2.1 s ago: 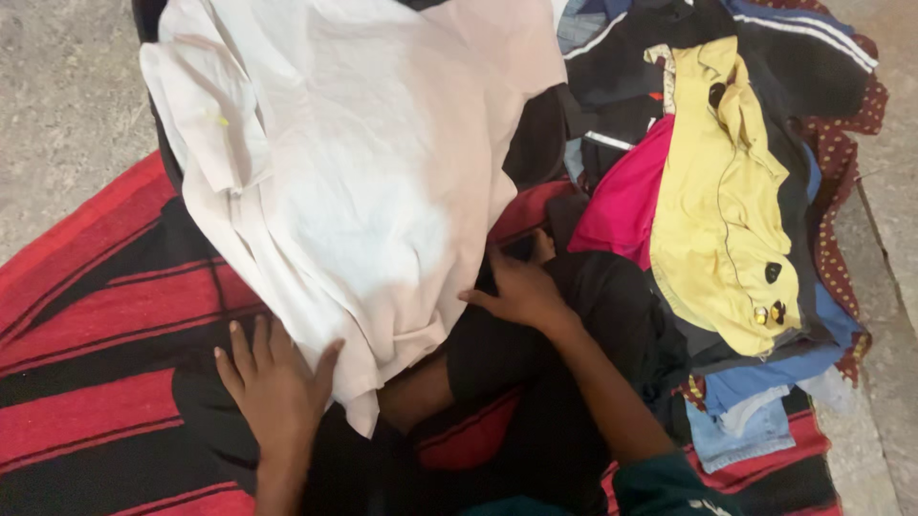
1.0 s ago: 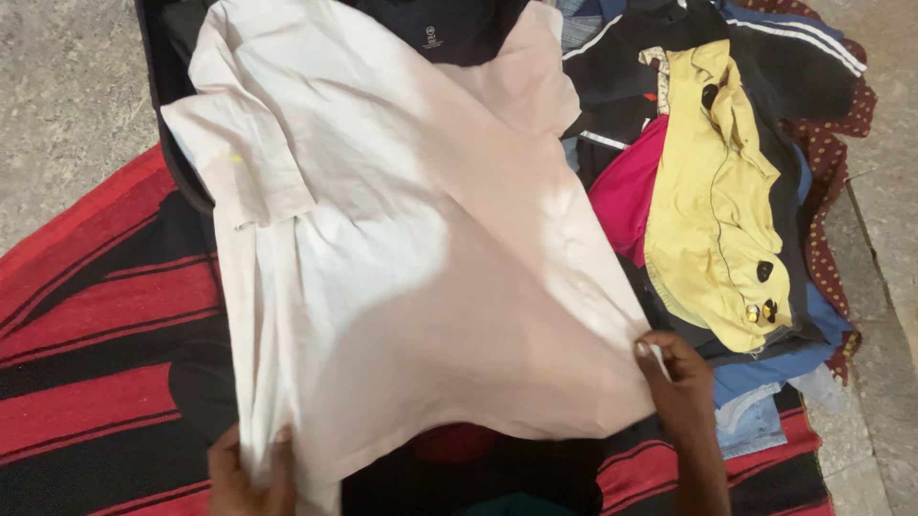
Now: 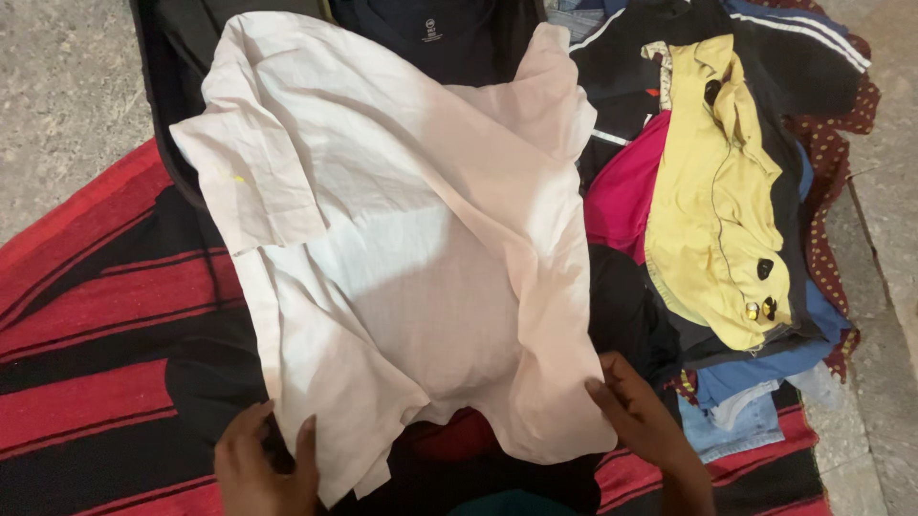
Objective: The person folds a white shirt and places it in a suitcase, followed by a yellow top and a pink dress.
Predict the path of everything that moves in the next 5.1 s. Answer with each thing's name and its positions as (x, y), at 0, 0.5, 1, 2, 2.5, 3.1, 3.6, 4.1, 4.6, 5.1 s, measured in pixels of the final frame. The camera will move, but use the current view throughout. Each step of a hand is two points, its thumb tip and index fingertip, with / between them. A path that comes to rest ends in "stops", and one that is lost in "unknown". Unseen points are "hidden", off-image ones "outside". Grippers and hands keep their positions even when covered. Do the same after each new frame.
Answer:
white short-sleeved shirt: (402, 251) (404, 247) (390, 248) (390, 285) (380, 296) (444, 332) (503, 421) (374, 198) (378, 187) (388, 194)
left hand: (309, 418)/(270, 408) (345, 333)/(338, 338) (342, 344)/(338, 344) (397, 360)/(388, 364) (397, 391)/(397, 368) (387, 454)/(391, 426) (239, 457)/(272, 434) (240, 95)/(182, 44) (394, 337)/(339, 308) (396, 339)/(392, 311)
right hand: (588, 382)/(584, 371) (554, 322)/(557, 320) (547, 372)/(532, 370) (451, 259)/(458, 250) (462, 367)/(440, 339) (506, 283)/(504, 280) (688, 198)/(674, 186) (532, 59)/(537, 46) (454, 280)/(465, 262) (476, 317)/(460, 304)

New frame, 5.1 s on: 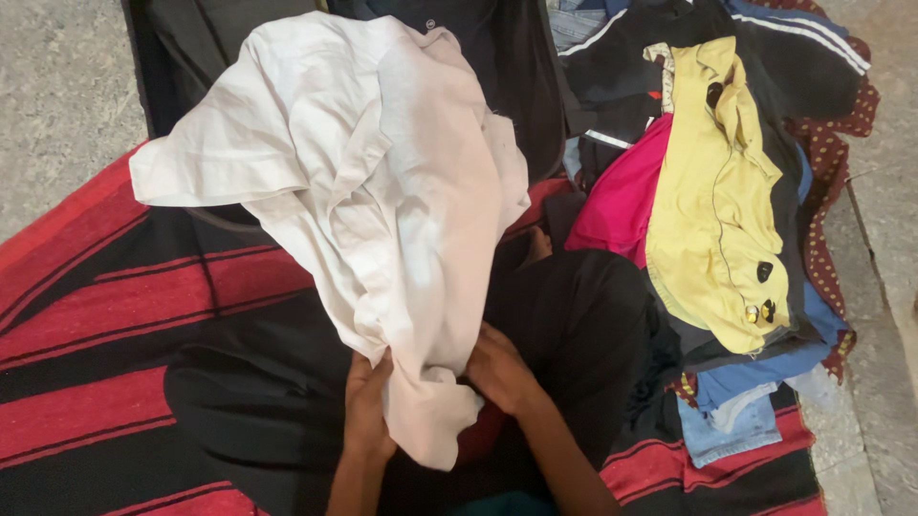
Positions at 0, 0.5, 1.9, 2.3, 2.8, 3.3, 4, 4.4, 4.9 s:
white short-sleeved shirt: (380, 201) (400, 224) (393, 220) (380, 217) (379, 216) (381, 210) stops
left hand: (390, 352)/(385, 322) (349, 380)/(309, 358) (424, 390)/(393, 368) (374, 385)/(347, 374) (356, 344)/(346, 338) (405, 383)/(399, 378) (369, 408)/(364, 395) (393, 429)/(369, 421) (346, 436)/(344, 422)
right hand: (471, 327)/(454, 312) (612, 314)/(627, 312) (560, 379)/(568, 374) (456, 431)/(454, 368) (457, 430)/(435, 389) (422, 384)/(415, 344) (425, 340)/(402, 338) (418, 345)/(402, 343) (443, 309)/(414, 300)

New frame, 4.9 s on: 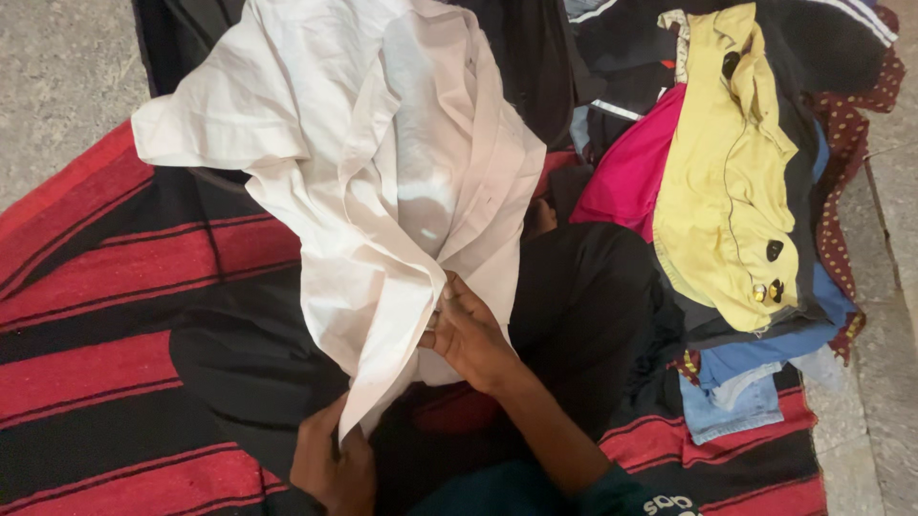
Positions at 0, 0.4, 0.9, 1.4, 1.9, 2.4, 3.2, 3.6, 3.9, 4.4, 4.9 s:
left hand: (347, 409)/(345, 395) (301, 425)/(291, 423) (420, 418)/(412, 401) (399, 290)/(392, 277) (377, 129)/(363, 126) (384, 121)/(378, 119) (393, 9)/(392, 3) (382, 181)/(386, 169) (427, 380)/(420, 361) (403, 391)/(402, 367) (373, 394)/(333, 388)
right hand: (446, 287)/(416, 277) (425, 389)/(439, 370) (450, 403)/(446, 396) (504, 264)/(510, 253) (522, 115)/(530, 99) (518, 121)/(531, 112) (412, 16)/outside (455, 177)/(447, 161) (461, 378)/(465, 357) (471, 384)/(468, 376) (501, 358)/(518, 345)

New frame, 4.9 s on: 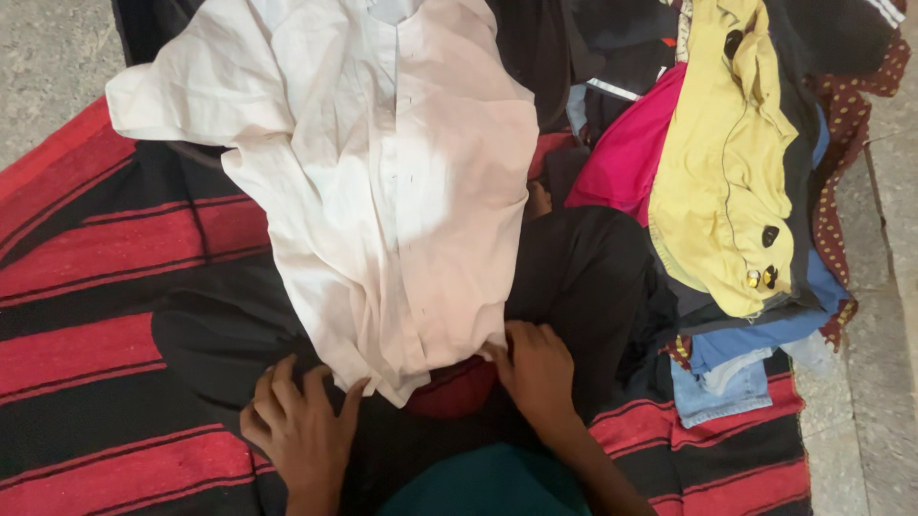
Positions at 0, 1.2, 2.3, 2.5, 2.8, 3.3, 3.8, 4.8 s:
white short-sleeved shirt: (380, 169) (383, 175) (382, 182) (380, 184) (385, 186) (379, 184) (377, 186) (371, 187)
left hand: (358, 377)/(317, 371) (266, 412)/(263, 390) (273, 419)/(278, 427) (284, 417)/(285, 424) (319, 406)/(318, 406) (290, 375)/(296, 381) (290, 380)/(295, 380) (275, 405)/(249, 404)
right hand: (489, 343)/(507, 330) (543, 360)/(545, 323) (565, 348)/(560, 338) (555, 358)/(555, 328) (526, 356)/(534, 343) (478, 323)/(479, 305) (427, 347)/(429, 322) (563, 346)/(549, 320)

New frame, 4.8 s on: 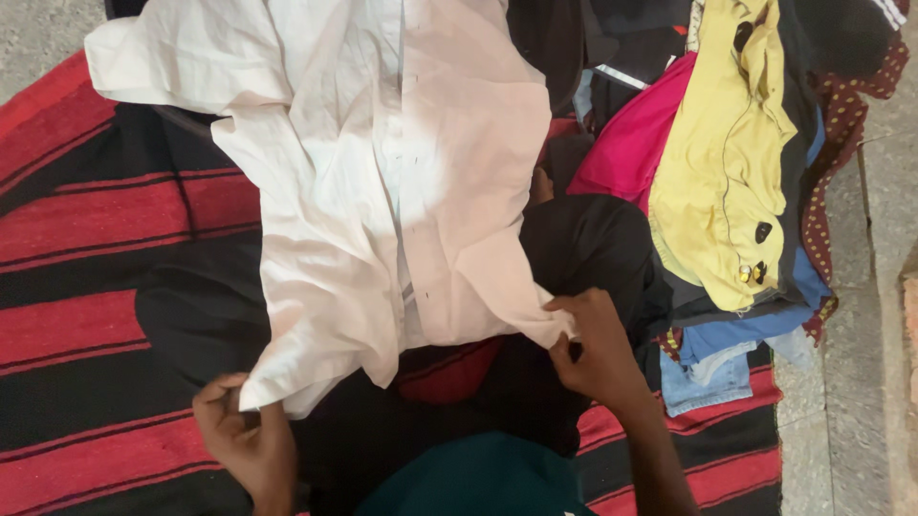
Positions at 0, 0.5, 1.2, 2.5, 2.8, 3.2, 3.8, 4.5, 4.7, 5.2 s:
white short-sleeved shirt: (379, 161) (377, 175) (380, 193) stops
left hand: (269, 384)/(243, 381) (216, 436)/(204, 459) (254, 456)/(219, 429) (443, 367)/(444, 359) (438, 358)/(437, 327) (412, 365)/(407, 333) (362, 364)/(354, 344) (361, 362)/(356, 346) (323, 368)/(308, 358) (277, 432)/(256, 444)
right hand: (566, 335)/(555, 310) (649, 299)/(638, 287) (647, 323)/(648, 309) (459, 325)/(459, 319) (461, 322)/(458, 317) (458, 319)/(458, 314) (452, 314)/(452, 306) (430, 298)/(432, 290) (474, 289)/(476, 278) (609, 348)/(627, 334)

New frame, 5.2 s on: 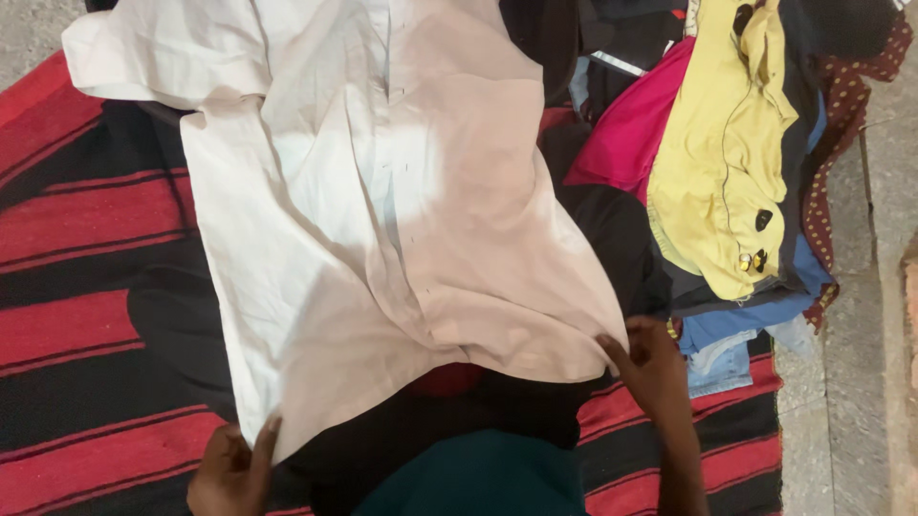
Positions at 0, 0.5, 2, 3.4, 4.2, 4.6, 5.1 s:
white short-sleeved shirt: (379, 189) (383, 208) (402, 193) (395, 183) (405, 178) stops
left hand: (275, 430)/(255, 441) (242, 451)/(222, 427) outside (191, 110)/(124, 18) outside outside outside
right hand: (607, 343)/(626, 328) (621, 357)/(633, 331) outside (564, 94)/(575, 66) (563, 97)/(566, 80) (564, 96)/(566, 78) (593, 74)/(593, 67)

